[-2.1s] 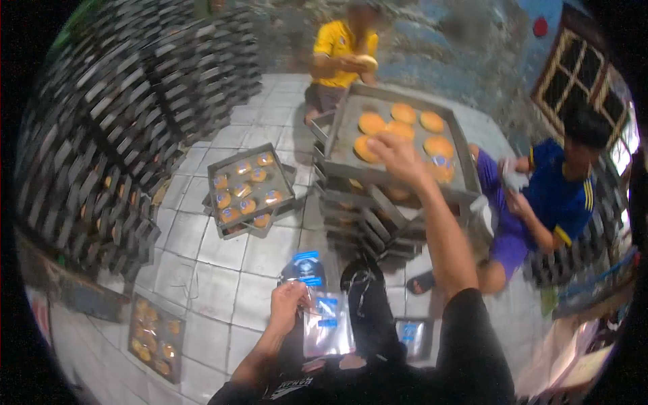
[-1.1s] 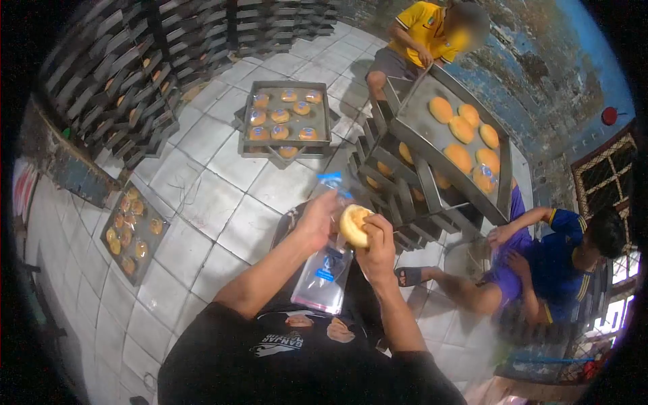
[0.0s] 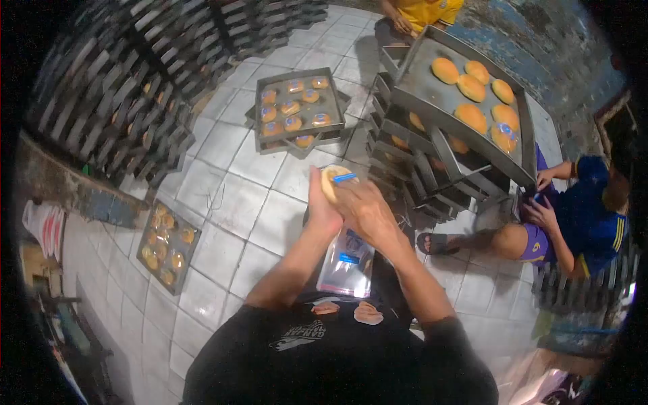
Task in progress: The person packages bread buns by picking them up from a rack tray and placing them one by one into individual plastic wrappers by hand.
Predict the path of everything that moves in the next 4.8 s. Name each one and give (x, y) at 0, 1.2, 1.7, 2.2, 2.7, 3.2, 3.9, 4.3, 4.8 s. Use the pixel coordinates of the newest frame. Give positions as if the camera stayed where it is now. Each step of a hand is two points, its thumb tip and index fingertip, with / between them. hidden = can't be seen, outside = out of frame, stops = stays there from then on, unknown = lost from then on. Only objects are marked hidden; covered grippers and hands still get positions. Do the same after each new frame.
round golden bun: (334, 182) (344, 212) (344, 212) (442, 95) (432, 83) stops
round golden bun: (471, 116) (471, 116) (471, 116) (471, 116) (471, 116) (470, 115) (357, 214) (334, 200) (327, 176)
clear wrapper with blue label: (339, 180) (344, 209) (344, 212) (440, 95) (431, 81) stops
clear wrapper with blue label: hidden hidden hidden hidden (354, 240) (326, 203) (347, 177) (328, 175) (334, 175)
left hand: (314, 169)/(339, 168) (319, 187)/(330, 186) (309, 207)/(313, 210) (361, 167)/(368, 157) (346, 253)/(355, 242) (325, 218)/(330, 230) (341, 168)/(347, 173) (325, 180)/(344, 179) (317, 176)/(337, 169)
right hand: (342, 210)/(336, 190) (352, 195)/(352, 196) (364, 214)/(362, 225) (445, 144)/(448, 134) (372, 251)/(373, 238) (469, 98)/(474, 95) (369, 229)/(367, 209) (342, 229)/(338, 204) (346, 202)/(338, 185)

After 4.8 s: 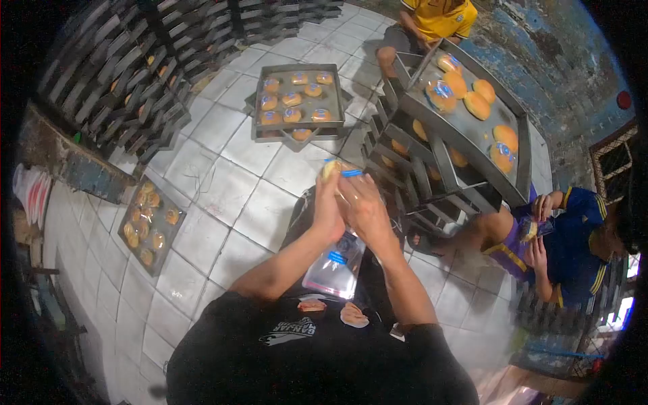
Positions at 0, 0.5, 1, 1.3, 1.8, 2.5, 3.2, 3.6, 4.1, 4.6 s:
round golden bun: (330, 172) (313, 171) (332, 179) (317, 177) (329, 181) (337, 212) (356, 216) (473, 132) stops
clear wrapper with blue label: (339, 172) (317, 172) (334, 180) (319, 178) (331, 182) (338, 210) (355, 218) (475, 126) stops
clear wrapper with blue label: hidden hidden hidden hidden hidden hidden hidden hidden (369, 212) (344, 182)
left hand: (318, 171)/(338, 166) (286, 161)/(313, 156) (306, 168)/(329, 166) (293, 168)/(316, 162) (301, 169)/(323, 164) (329, 183)/(336, 185) (330, 204)/(335, 205) (346, 240)/(351, 219) (343, 229)/(347, 229) (330, 195)/(338, 202)
right hand: (345, 200)/(339, 182) (332, 231)/(338, 234) (319, 231)/(331, 228) (331, 223)/(343, 221) (325, 237)/(335, 237) (352, 199)/(353, 201) (360, 228)/(365, 216) (499, 169)/(523, 154) (427, 171)/(423, 158) (451, 71)/(456, 80)

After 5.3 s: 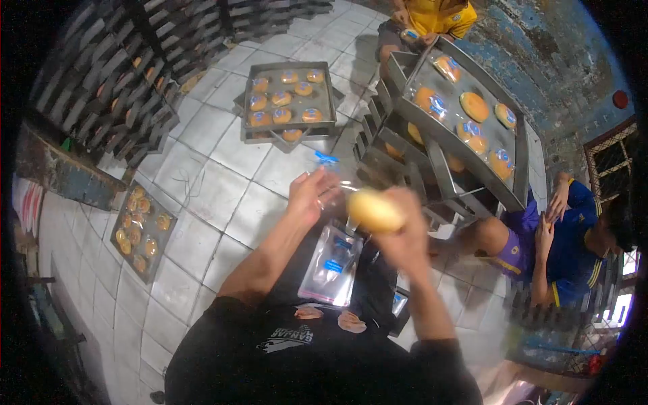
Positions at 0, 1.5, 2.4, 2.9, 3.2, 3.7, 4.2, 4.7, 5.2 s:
round golden bun: (375, 211) (327, 222) (329, 209) (468, 156) (275, 90) stops
round golden bun: hidden hidden hidden hidden (462, 162) (462, 162) (462, 162) (458, 154) (372, 224)
clear wrapper with blue label: (330, 177) (328, 218) (330, 208) (463, 152) (275, 89) stops
clear wrapper with blue label: hidden hidden hidden hidden hidden (346, 217) (340, 205) (327, 192) (350, 186)
left hand: (321, 169)/(323, 172) (297, 191)/(326, 195) (298, 203)/(299, 206) (336, 199)/(334, 181) (321, 251)/(327, 238) (335, 225)/(333, 235) (328, 216)/(331, 223) (314, 207)/(323, 211) (352, 185)/(364, 195)
right hand: (367, 224)/(382, 195) (345, 224)/(353, 214) (357, 217)/(355, 225) (457, 170)/(483, 154) (419, 191)/(430, 171) (459, 216)/(472, 204) (476, 155)/(478, 155) (453, 158)/(462, 151) (377, 235)/(380, 224)

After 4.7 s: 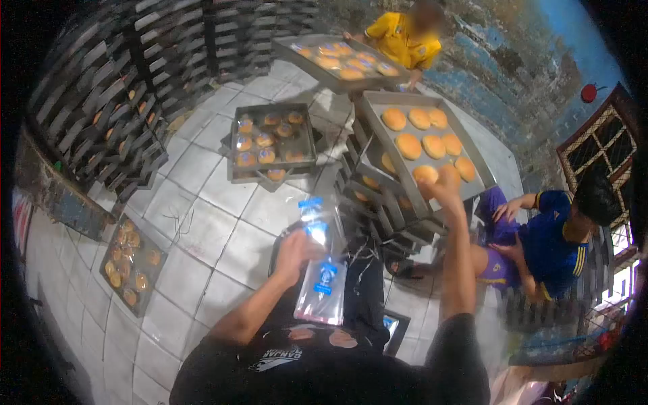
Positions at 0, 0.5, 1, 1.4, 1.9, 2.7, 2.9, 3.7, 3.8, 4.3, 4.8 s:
round golden bun: (425, 175) (356, 239) (318, 218) (321, 212) (310, 211) (318, 243) (317, 243) (329, 243) (352, 228) (433, 183) (433, 183)
clear wrapper with blue label: (315, 221) (334, 215) (300, 211) (321, 211) (310, 211) (318, 241) (317, 241) (329, 244) (352, 228) (433, 182) (433, 182)
clear wrapper with blue label: hidden hidden hidden hidden hidden hidden hidden hidden hidden (333, 274) (316, 224)
left hand: (304, 233)/(312, 237) (336, 212)/(347, 220) (307, 224)/(319, 217) (315, 208)/(325, 206) (290, 200)/(315, 200) (314, 219)/(316, 223) (311, 218)/(314, 223) (304, 234)/(309, 238) (325, 226)/(330, 225) (317, 279)/(327, 271) (311, 237)/(315, 246)
right hand: (423, 181)/(431, 174) (361, 253)/(363, 242) (328, 246)/(324, 224) (326, 238)/(323, 219) (319, 321)/(320, 313) (331, 226)/(334, 229) (334, 221)/(337, 233) (339, 254)/(338, 248) (360, 244)/(373, 227) (361, 275)/(365, 261) (412, 127)/(415, 127)

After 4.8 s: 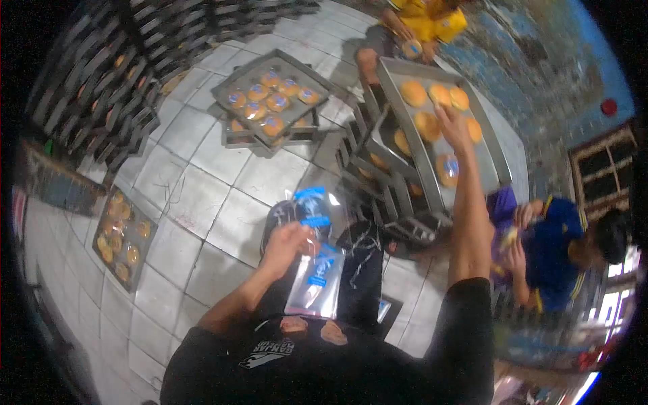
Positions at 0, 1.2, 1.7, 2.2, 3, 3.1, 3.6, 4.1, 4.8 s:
round golden bun: (427, 126) (307, 225) (313, 198) (313, 192) (305, 230) (306, 234) (310, 235) (319, 231) (438, 136)
clear wrapper with blue label: (313, 213) (307, 190) (304, 182) (314, 186) (309, 227) (309, 232) (312, 228) (319, 223) (436, 135)
left hand: (306, 228)/(310, 238) (301, 201)/(322, 207) (304, 212)/(319, 208) (283, 186)/(321, 188) (291, 214)/(295, 202) (295, 220)/(300, 211) (293, 208)/(303, 209) (286, 196)/(295, 201) (333, 230)/(332, 209)
right hand: (434, 108)/(437, 107) (315, 261)/(320, 237) (323, 243)/(318, 217) (302, 260)/(304, 255) (315, 257)/(323, 242) (311, 260)/(318, 242) (329, 222)/(333, 229) (349, 209)/(352, 220) (450, 203)/(458, 192)

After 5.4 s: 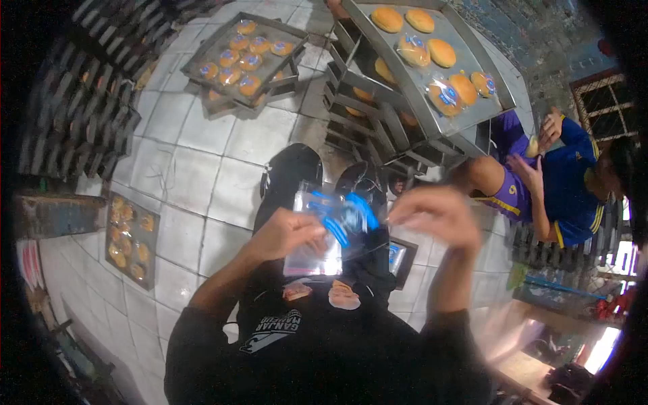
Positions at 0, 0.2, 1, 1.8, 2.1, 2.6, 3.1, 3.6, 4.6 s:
round golden bun: (387, 19) (387, 19) outside (280, 179) (281, 164) (259, 149) (254, 160) (287, 194) (302, 175)
clear wrapper with blue label: (342, 217) (294, 147) (286, 146) (269, 149) (286, 156) (262, 147) (256, 158) (290, 193) (302, 175)
left hand: (315, 229)/(320, 225) (284, 172)/(295, 172) (272, 161)/(284, 160) (267, 159)/(290, 155) (270, 149)/(290, 137) (229, 146)/(259, 132) (222, 159)/(251, 142) (264, 173)/(294, 171) (272, 170)/(279, 172)
right hand: (406, 227)/(397, 210) (460, 73)/(460, 66) outside (294, 210)/(282, 189) (296, 184)/(280, 163) (277, 241)/(283, 240) (283, 225)/(300, 224) (300, 221)/(306, 198) (324, 187)/(318, 193)

